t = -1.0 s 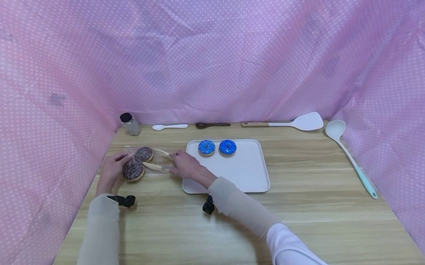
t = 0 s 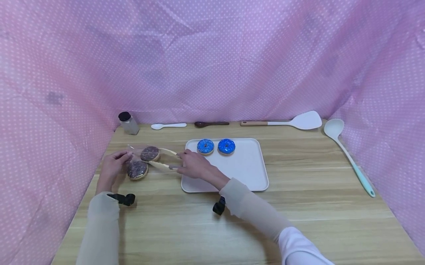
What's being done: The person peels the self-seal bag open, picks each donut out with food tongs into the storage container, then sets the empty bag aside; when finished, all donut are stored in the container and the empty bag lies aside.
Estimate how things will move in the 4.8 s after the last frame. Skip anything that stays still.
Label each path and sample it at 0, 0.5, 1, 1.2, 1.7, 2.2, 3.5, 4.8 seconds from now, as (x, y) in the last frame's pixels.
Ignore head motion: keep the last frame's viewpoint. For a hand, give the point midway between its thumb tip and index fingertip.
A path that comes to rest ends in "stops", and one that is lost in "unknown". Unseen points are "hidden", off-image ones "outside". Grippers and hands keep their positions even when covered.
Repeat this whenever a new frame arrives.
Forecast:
food tongs with cream tips: (171, 160) (179, 164) (192, 167) (199, 167) (217, 170) (225, 173) (197, 159) (172, 160)
chocolate sprinkled donut: (150, 154) (157, 157) (168, 160) (174, 160) (190, 161) (200, 163) (201, 167) (201, 167)
right hand: (174, 164) (184, 168) (197, 171) (203, 172) (221, 174) (230, 178) (200, 161) (174, 161)

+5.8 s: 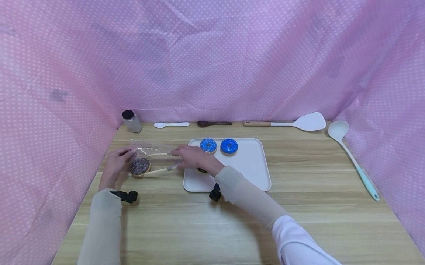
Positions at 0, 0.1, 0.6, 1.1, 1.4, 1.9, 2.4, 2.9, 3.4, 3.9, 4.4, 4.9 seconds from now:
food tongs with cream tips: (167, 162) (167, 162) (171, 159) (182, 157) (189, 157) (207, 156) (227, 154) (249, 157) (255, 165) (258, 169) (266, 164) (297, 147)
chocolate sprinkled donut: (140, 167) (140, 167) (145, 163) (155, 160) (161, 159) (178, 155) (196, 151) (218, 151) (224, 159) (227, 164) stops
right hand: (170, 161) (170, 161) (175, 159) (186, 158) (194, 158) (212, 157) (233, 157) (255, 160) (261, 169) (263, 173) (274, 167) (298, 151)

